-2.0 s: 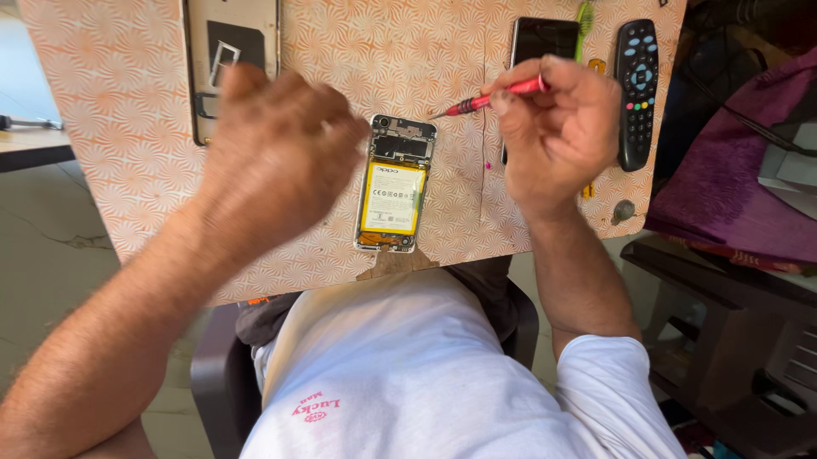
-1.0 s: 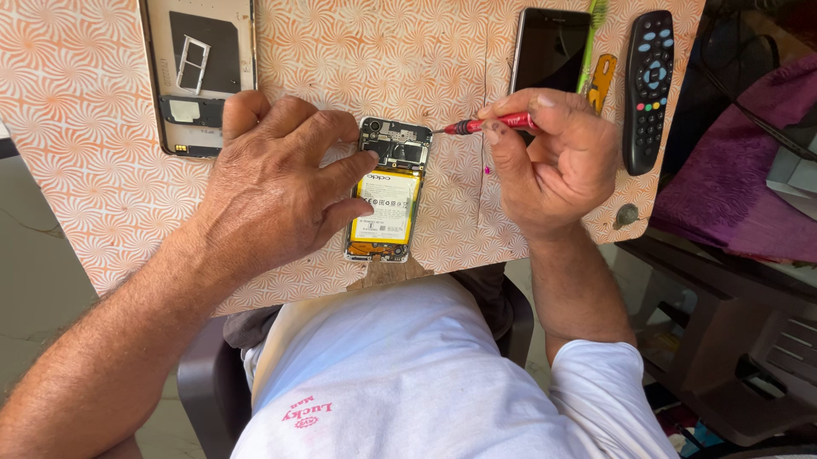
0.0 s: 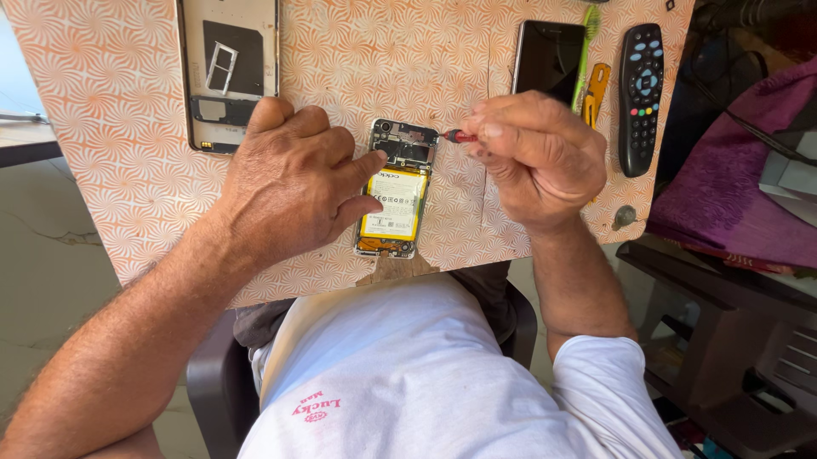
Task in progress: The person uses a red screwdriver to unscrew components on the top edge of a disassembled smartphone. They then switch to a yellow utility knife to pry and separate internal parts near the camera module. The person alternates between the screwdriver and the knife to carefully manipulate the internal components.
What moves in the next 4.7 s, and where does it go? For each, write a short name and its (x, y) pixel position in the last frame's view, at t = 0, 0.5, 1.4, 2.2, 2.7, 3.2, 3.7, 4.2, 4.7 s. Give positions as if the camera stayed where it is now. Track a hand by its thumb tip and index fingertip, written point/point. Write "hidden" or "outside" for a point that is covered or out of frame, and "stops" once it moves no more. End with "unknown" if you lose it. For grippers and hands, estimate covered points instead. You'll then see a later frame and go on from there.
red screwdriver: (470, 136) (473, 142) (479, 135) (472, 134) (475, 135) (469, 140) (467, 137) (479, 131) (483, 121)
right hand: (468, 153)/(480, 136) (466, 163)/(488, 148) (473, 148)/(489, 127) (473, 139)/(481, 129) (482, 142)/(489, 133) (465, 155)/(477, 139) (475, 144)/(482, 139) (478, 140)/(486, 119) (499, 121)/(520, 96)

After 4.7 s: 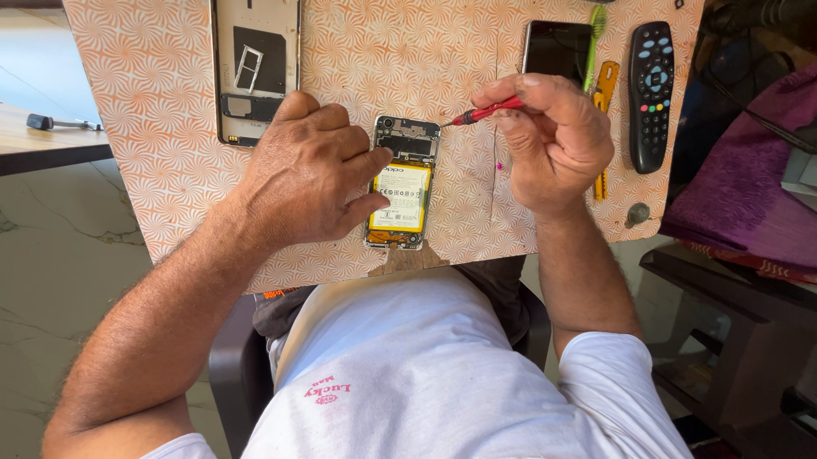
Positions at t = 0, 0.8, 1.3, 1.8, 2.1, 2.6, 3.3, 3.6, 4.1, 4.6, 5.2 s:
red screwdriver: (488, 110) (445, 138) (435, 139) (428, 136) (431, 138) (468, 117) (473, 115) (472, 114) (459, 122) (450, 138) (451, 127)
left hand: (383, 211)/(383, 159) (381, 198)/(371, 164) (378, 202)/(369, 167) (378, 201)/(370, 165) (378, 203)/(369, 170) (375, 201)/(367, 169) (373, 202)/(374, 161) (374, 202)/(374, 161) (375, 205)/(375, 160) (368, 222)/(375, 163) (368, 220)/(376, 163)
right hand: (504, 111)/(523, 84) (439, 139)/(436, 121) (441, 144)/(441, 122) (434, 146)/(441, 117) (436, 146)/(442, 119) (441, 125)/(450, 121) (472, 124)/(507, 94) (472, 120)/(509, 95) (460, 128)/(469, 100) (437, 168)/(455, 133) (445, 151)/(453, 124)

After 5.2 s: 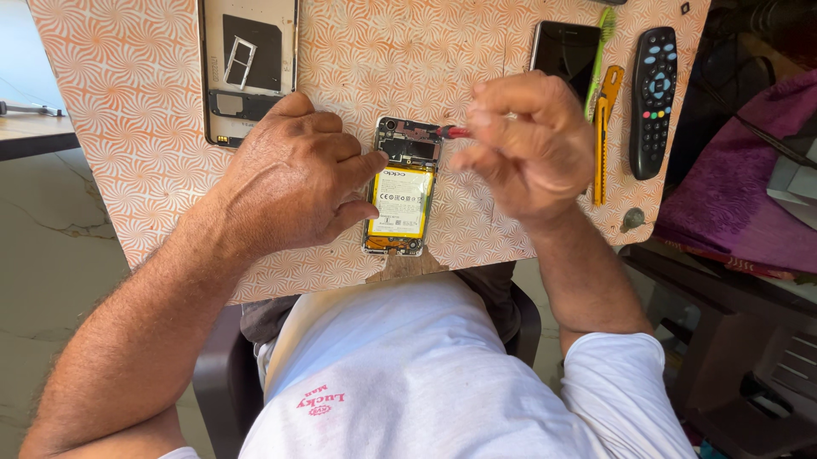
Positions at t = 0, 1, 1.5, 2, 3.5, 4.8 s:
right hand: (455, 156)/(464, 128) (465, 139)/(474, 129) (460, 141)/(473, 121) (461, 144)/(474, 133) (469, 140)/(473, 128) (468, 149)/(483, 132)

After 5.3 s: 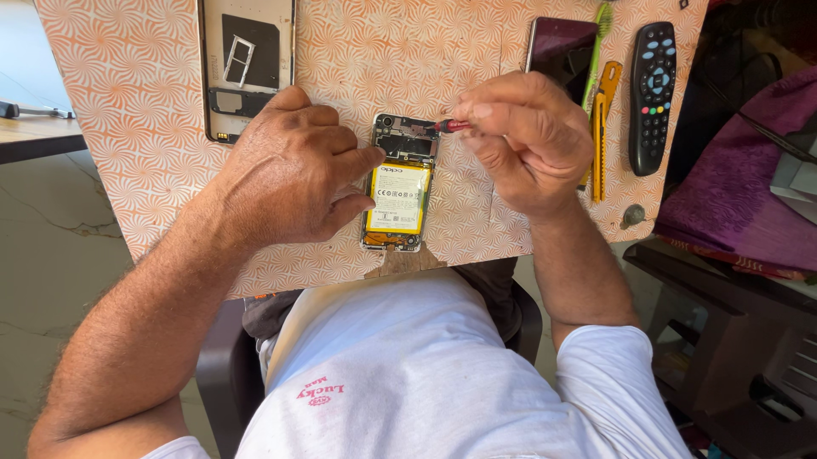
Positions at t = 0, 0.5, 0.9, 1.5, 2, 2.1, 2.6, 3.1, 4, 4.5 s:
red screwdriver: (461, 124) (458, 127) (464, 121) (459, 129) (454, 127) (465, 118) (487, 106) (494, 108) (436, 110) (482, 103)
left hand: (364, 211)/(376, 161) (366, 212)/(375, 163) (364, 212)/(373, 163) (364, 215)/(374, 164) (366, 214)/(377, 162) (364, 215)/(376, 162) (379, 187)/(388, 148) (371, 149)/(368, 115) (376, 178)/(359, 159) (373, 171)/(364, 146)
right hand: (468, 136)/(475, 116) (465, 139)/(472, 124) (474, 134)/(478, 113) (462, 139)/(472, 120) (460, 136)/(464, 126) (477, 120)/(479, 101) (499, 115)/(518, 76) (462, 102)/(464, 93) (416, 108)/(416, 91) (476, 119)/(522, 65)

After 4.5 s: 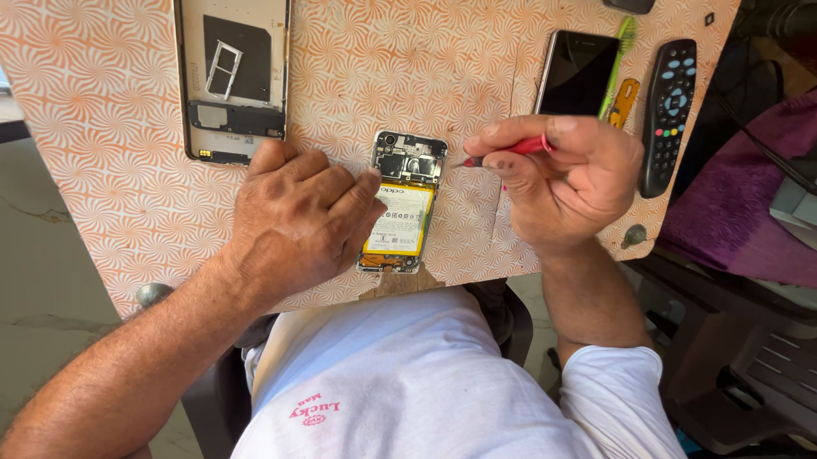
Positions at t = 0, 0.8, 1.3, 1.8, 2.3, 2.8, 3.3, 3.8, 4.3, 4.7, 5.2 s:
red screwdriver: (508, 150) (485, 138) (450, 158) (458, 155) (465, 159) (462, 155) (437, 181) (436, 173) (483, 169) (486, 208) (507, 223)
left hand: (380, 203)/(372, 178) (381, 206)/(374, 178) (381, 206)/(373, 178) (380, 208)/(371, 180) (378, 208)/(372, 182) (380, 209)/(371, 180) (378, 208)/(371, 181) (378, 208)/(371, 181) (383, 193)/(379, 152) (397, 144)/(403, 115) (386, 152)/(397, 135)
right hand: (500, 165)/(556, 116) (477, 149)/(541, 113) (451, 185)/(471, 160) (464, 164)/(506, 141) (469, 172)/(512, 144) (470, 161)/(511, 136) (436, 202)/(459, 178) (449, 174)/(466, 159) (433, 156)/(449, 114) (433, 161)/(447, 121) (457, 148)/(459, 124)

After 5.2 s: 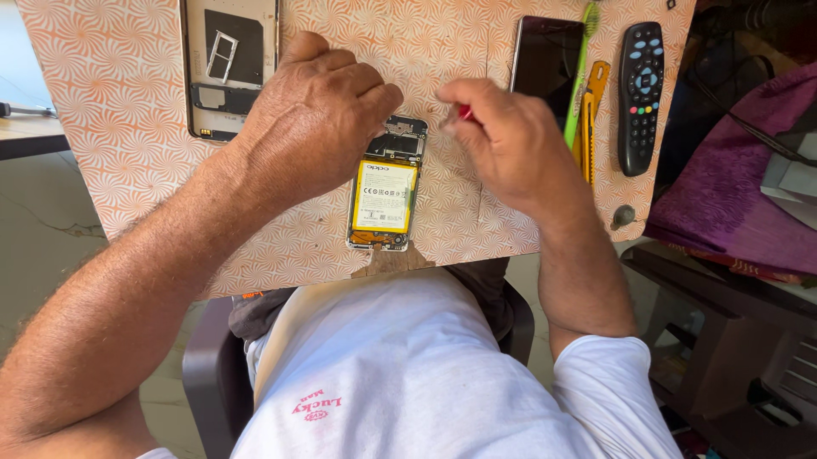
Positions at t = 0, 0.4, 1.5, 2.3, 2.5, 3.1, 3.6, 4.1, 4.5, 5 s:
red screwdriver: (465, 113) (459, 122) (443, 142) (495, 159) stops
yellow utility knife: (587, 145) (587, 145) (587, 145) (630, 133) (506, 166) (469, 173) (444, 168) (436, 162) stops
left hand: (377, 122)/(386, 106) (342, 111)/(345, 93) (369, 183)/(362, 151) stops
right hand: (442, 113)/(442, 89) (467, 117)/(459, 92) (419, 155)/(440, 120) (620, 151)/(630, 124) (512, 180)/(510, 140) (460, 179)/(471, 140) (442, 184)/(445, 145) (438, 179)/(438, 136) stops

